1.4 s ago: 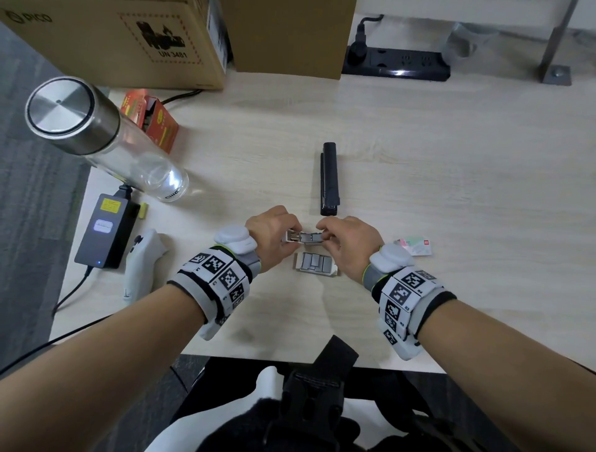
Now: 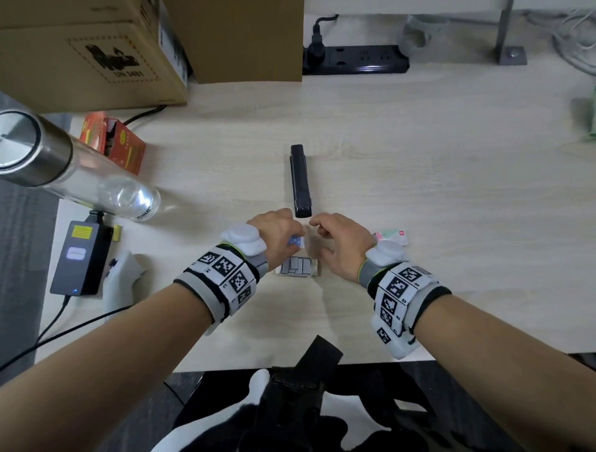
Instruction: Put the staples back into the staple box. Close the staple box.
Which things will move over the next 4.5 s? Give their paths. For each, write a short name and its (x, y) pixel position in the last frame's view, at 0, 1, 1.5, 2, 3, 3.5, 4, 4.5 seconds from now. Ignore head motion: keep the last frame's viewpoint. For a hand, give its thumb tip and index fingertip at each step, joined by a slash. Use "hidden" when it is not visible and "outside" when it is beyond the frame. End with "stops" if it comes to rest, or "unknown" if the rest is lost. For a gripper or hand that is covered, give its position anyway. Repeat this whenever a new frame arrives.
small blue patterned stapler: (295, 241) (277, 197) (276, 199) (275, 191) stops
inner tray of staples: (298, 267) (298, 267) (298, 267) (297, 265) (383, 239) (423, 238) (381, 245) (354, 244)
white staple box sleeve with red logo: (392, 238) (392, 238) (392, 238) (392, 238) (389, 238) (388, 238) (352, 241) (337, 242)
left hand: (299, 243)/(304, 234) (261, 189)/(283, 192) (260, 195)/(288, 190) (289, 282)/(286, 246) (379, 256)/(375, 218) (388, 246)/(387, 230) (349, 249)/(353, 235) (335, 252)/(339, 235)
right hand: (323, 250)/(312, 224) (333, 246)/(331, 223) (328, 246)/(327, 224) (313, 275)/(315, 251) (384, 248)/(387, 230) (426, 247)/(431, 235) (383, 254)/(385, 240) (338, 251)/(346, 224)

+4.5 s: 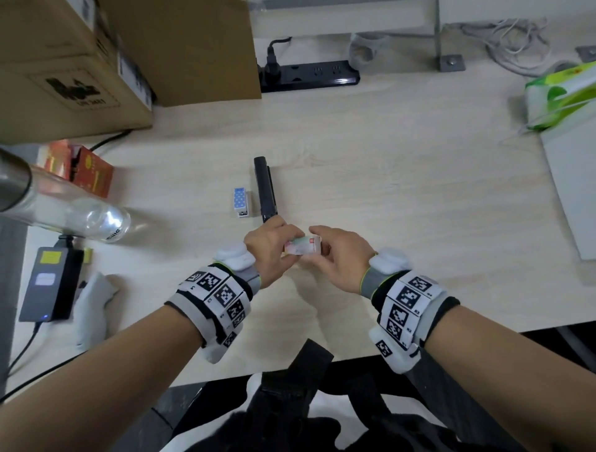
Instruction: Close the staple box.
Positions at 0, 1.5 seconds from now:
right hand: (302, 252)/(309, 227) (297, 236)/(313, 205)

